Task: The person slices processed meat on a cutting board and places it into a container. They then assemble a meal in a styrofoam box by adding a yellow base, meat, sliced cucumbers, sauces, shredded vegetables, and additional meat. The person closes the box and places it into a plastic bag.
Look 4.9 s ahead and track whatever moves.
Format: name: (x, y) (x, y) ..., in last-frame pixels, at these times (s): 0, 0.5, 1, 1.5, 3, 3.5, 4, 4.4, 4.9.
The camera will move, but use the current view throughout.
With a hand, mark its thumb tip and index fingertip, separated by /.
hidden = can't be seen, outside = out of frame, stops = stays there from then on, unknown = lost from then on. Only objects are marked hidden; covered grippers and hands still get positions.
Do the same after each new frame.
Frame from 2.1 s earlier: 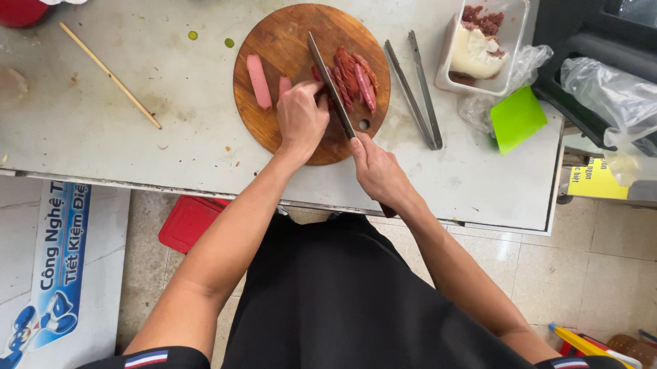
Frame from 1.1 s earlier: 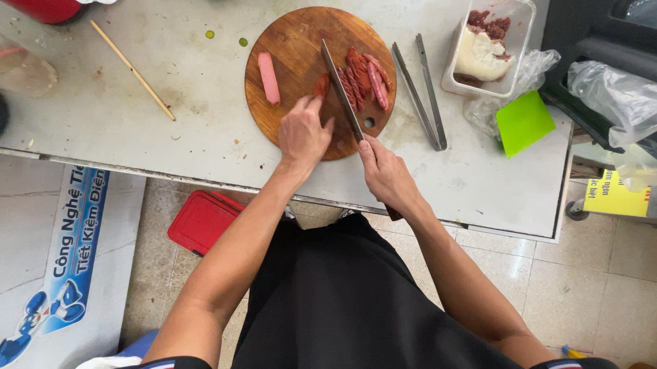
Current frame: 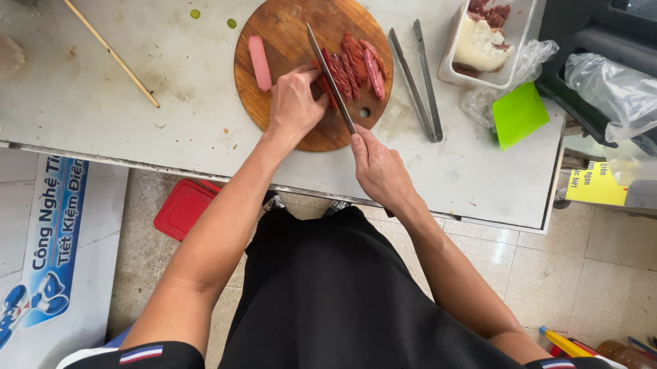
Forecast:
cleaver with wooden handle: (339, 100) (340, 105) (345, 105) (326, 99) (328, 112) (323, 100) (342, 85) (393, 74) (411, 91)
bunch of sliced red sausage strips: (357, 68) (357, 68) (357, 68) (357, 68) (357, 68) (357, 68) (357, 68) (357, 68) (373, 46)
pink sausage piece: (260, 63) (260, 63) (260, 63) (255, 48) (302, 89) (298, 89) (310, 77) (325, 74) hidden
pink sausage piece: (326, 89) (325, 86) (324, 74) (316, 59) (316, 59) (316, 59) hidden hidden hidden
left hand: (328, 93)/(323, 72) (330, 92)/(323, 74) (334, 88)/(318, 61) (270, 56)/(253, 56) (318, 92)/(302, 62) (321, 93)/(306, 63) (317, 95)/(302, 64) (323, 74)/(307, 56) (392, 73)/(374, 5)
right hand: (356, 137)/(352, 126) (357, 139)/(355, 132) (357, 143)/(357, 130) (342, 139)/(342, 125) (343, 147)/(344, 141) (339, 134)/(335, 131) (356, 128)/(354, 116) (409, 116)/(397, 126) (418, 128)/(422, 121)

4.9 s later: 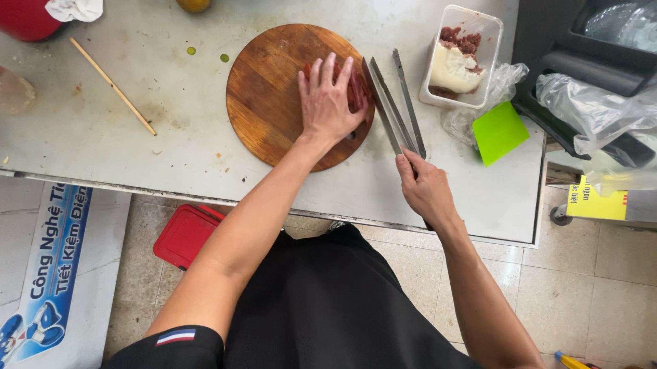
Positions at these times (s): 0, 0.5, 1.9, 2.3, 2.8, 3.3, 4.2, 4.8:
cleaver with wooden handle: (387, 123) (378, 143) (400, 222) (466, 341) outside outside outside outside
bunch of sliced red sausage strips: (347, 87) (320, 91) (427, 173) (528, 323) outside outside outside outside
left hand: (370, 108)/(348, 53) (335, 108)/(284, 68) (413, 189)/(437, 146) (483, 307)/(533, 283) outside outside outside outside
right hand: (397, 156)/(402, 149) (403, 162)/(403, 187) (423, 243)/(407, 267) outside outside outside outside outside

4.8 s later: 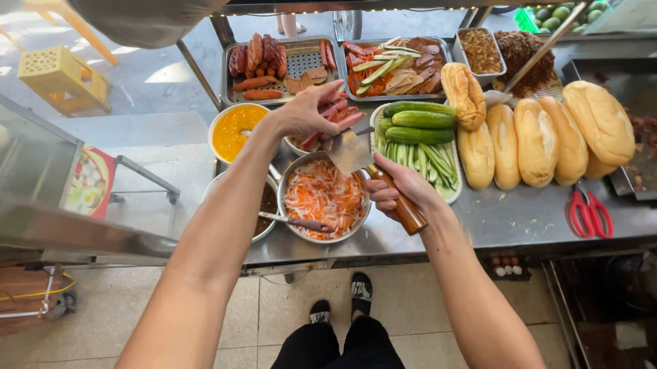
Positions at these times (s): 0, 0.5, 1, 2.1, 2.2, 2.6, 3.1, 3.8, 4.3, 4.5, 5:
cleaver with wooden handle: (354, 156) (337, 77) (395, 96) outside outside outside outside outside outside stops
bunch of sliced red sausage strips: (335, 113) (309, 62) (299, 62) stops
left hand: (337, 131)/(340, 79) (323, 63)/(307, 29) (299, 53)/(288, 43) outside outside outside outside outside outside outside outside
right hand: (378, 152)/(380, 179) (350, 71)/(352, 86) (417, 108)/(409, 125) outside outside outside outside outside outside outside outside

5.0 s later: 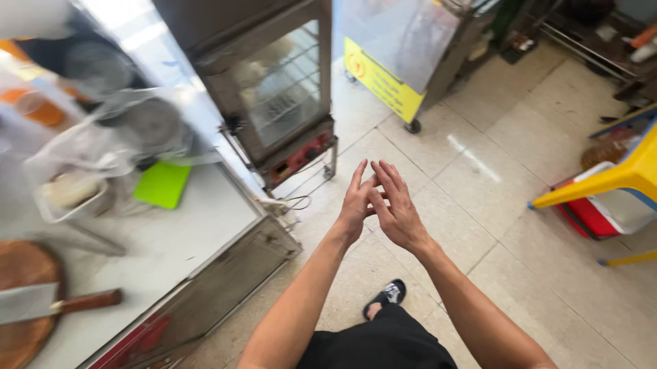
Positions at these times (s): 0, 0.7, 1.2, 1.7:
left hand: (373, 177)/(365, 160) (563, 38)/(582, 40) outside outside
right hand: (372, 192)/(373, 165) (578, 50)/(576, 28) outside outside

